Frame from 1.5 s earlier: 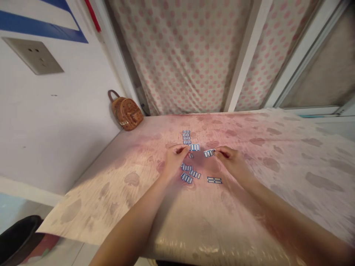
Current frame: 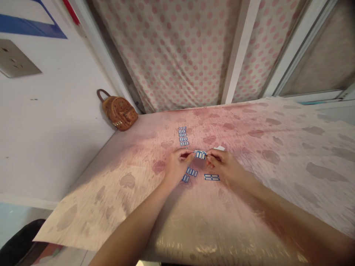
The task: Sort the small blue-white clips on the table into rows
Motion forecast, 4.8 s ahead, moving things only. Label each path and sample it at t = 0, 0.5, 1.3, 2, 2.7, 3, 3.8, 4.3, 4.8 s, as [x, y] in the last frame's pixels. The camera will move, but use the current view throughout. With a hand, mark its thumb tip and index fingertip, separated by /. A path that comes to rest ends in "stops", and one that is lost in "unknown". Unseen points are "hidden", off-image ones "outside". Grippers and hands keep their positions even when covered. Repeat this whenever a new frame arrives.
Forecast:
blue-white label stack: [200, 154] [201, 153] [200, 155] [201, 154] [180, 143] [177, 143] [183, 147] [185, 148] [186, 149]
blue-white label piece: [182, 166] [182, 166] [182, 166] [182, 166] [182, 166] [182, 166] [192, 171] stops
left hand: [195, 153]/[196, 154] [196, 153]/[197, 154] [195, 153]/[198, 153] [196, 153]/[198, 155] [175, 143]/[177, 143] [172, 142]/[174, 142] [178, 145]/[179, 146] [180, 147]/[182, 148] [181, 147]/[183, 148]
right hand: [207, 157]/[206, 162] [206, 158]/[199, 152] [205, 154]/[206, 163] [203, 159]/[202, 158] [203, 161]/[198, 166] [192, 177]/[184, 175] [198, 171]/[194, 169] stops

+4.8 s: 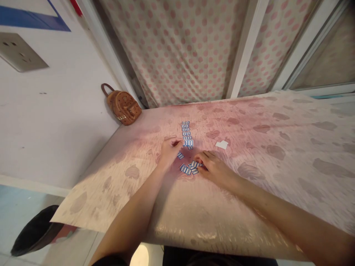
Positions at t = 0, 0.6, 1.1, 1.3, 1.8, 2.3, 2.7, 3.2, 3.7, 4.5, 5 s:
blue-white label stack: [189, 143] [194, 146] [200, 148] [202, 148] [203, 149] [202, 148] [198, 144] [190, 140] [192, 143] [203, 151] [204, 152]
blue-white label piece: [195, 165] [208, 149] [206, 148] [204, 149] [205, 149] hidden hidden hidden hidden hidden hidden
blue-white label piece: [194, 170] [194, 170] [194, 170] [194, 170] [194, 170] [194, 170] [194, 170] [192, 167] [203, 158] [205, 152] hidden
left hand: [184, 141]/[186, 142] [189, 144]/[191, 144] [194, 146]/[196, 147] [197, 147]/[199, 148] [200, 148]/[202, 149] [198, 147]/[199, 148] [193, 143]/[194, 144] [186, 139]/[187, 139] [188, 142]/[190, 143] [201, 149]/[202, 151] [203, 150]/[205, 152]
right hand: [201, 165]/[195, 164] [207, 151]/[208, 153] [205, 149]/[208, 156] [207, 149]/[210, 157] [208, 151]/[211, 159] [205, 153]/[207, 144] [206, 152]/[205, 143] [195, 170]/[188, 166] [205, 153]/[209, 154] [210, 150]/[207, 143] [208, 151]/[206, 145]

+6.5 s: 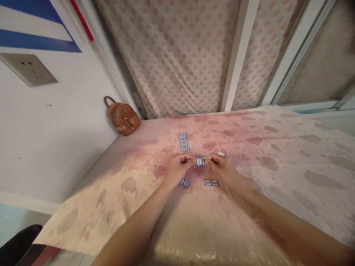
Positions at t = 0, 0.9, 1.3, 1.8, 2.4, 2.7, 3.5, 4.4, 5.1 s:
blue-white label stack: [200, 162] [192, 133] stops
blue-white label piece: [178, 166] [178, 166] [178, 166] [178, 166] [179, 166] [183, 173] [198, 178] stops
blue-white four-panel label piece: [187, 156] [187, 156] [187, 156] [187, 156] [187, 156] [187, 156] [189, 157] [201, 171] [201, 171]
white-backed blue label piece: [221, 154] [221, 154] [221, 154] [221, 154] [221, 154] [220, 155] [218, 157] [216, 160] [207, 167]
left hand: [197, 160]/[196, 162] [190, 133]/[185, 131] [189, 135]/[182, 132] [184, 132]/[182, 131] [179, 168]/[175, 165] [186, 177]/[187, 173] [188, 158]/[186, 155] [193, 162]/[199, 161] [206, 165]/[206, 166]
right hand: [205, 160]/[208, 167] [233, 158]/[229, 162] [232, 161]/[229, 166] [236, 158]/[232, 160] [220, 155]/[217, 158] [207, 162]/[205, 164] [223, 155]/[219, 158] [217, 163]/[211, 159] [210, 165]/[206, 161]

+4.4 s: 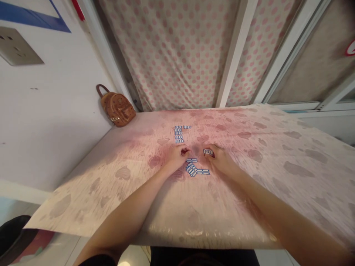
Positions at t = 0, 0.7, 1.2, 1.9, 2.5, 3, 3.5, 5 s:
white-backed blue label piece: [208, 151] [199, 158] [192, 154] [200, 155] [202, 156] [202, 153] stops
white-backed blue label piece: hidden [205, 166] [207, 165] [205, 146] [203, 151] [203, 151] [202, 151] hidden
left hand: [187, 153]/[192, 153] [199, 155]/[199, 157] [189, 153]/[189, 153] [196, 151]/[201, 155] [201, 153]/[200, 155] [200, 153]/[198, 153] stops
right hand: [209, 155]/[204, 151] [203, 156]/[199, 152] [211, 167]/[201, 166] [209, 149]/[207, 150] [204, 153]/[204, 154] [208, 151]/[206, 156] [207, 152]/[210, 159] [205, 155]/[201, 148]

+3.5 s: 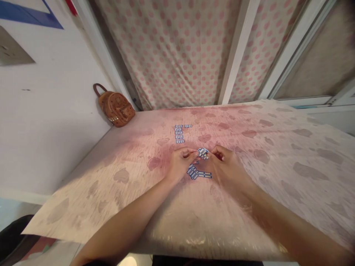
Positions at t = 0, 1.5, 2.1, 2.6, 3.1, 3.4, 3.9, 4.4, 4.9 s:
white-backed blue label piece: [203, 154] [204, 152] [203, 151] [204, 153] [192, 145] [190, 145] [189, 144] [189, 144] [193, 148]
left hand: [201, 152]/[200, 153] [201, 152]/[199, 154] [202, 152]/[199, 154] [201, 151]/[201, 154] [188, 143]/[188, 146] [185, 142]/[186, 145] [185, 142]/[185, 146] [185, 142]/[186, 147] [188, 146]/[189, 149]
right hand: [209, 153]/[213, 160] [207, 157]/[202, 149] [208, 154]/[205, 152] [209, 151]/[207, 156] [205, 157]/[201, 160] [202, 171]/[201, 171] [200, 168]/[201, 169] [196, 173]/[198, 172] [199, 166]/[202, 170]

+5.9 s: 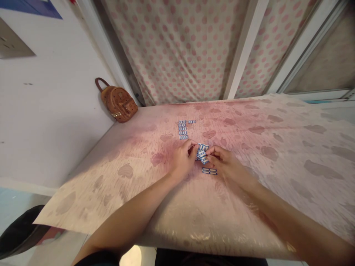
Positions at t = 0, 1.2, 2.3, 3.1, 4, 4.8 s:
blue-white label piece: [204, 159] [209, 162] [206, 161] [201, 157] [208, 152] [209, 149]
white-backed blue label piece: [204, 148] [196, 142] [196, 145] [203, 145] [200, 146] [207, 148]
left hand: [199, 146]/[199, 150] [191, 141]/[192, 144] [191, 143]/[192, 146] [197, 144]/[197, 148] [194, 144]/[196, 146] [201, 147]/[203, 149]
right hand: [206, 156]/[207, 157] [214, 160]/[208, 160] [214, 162]/[213, 162] [203, 162]/[208, 164] [214, 152]/[217, 159] [217, 149]/[218, 154]

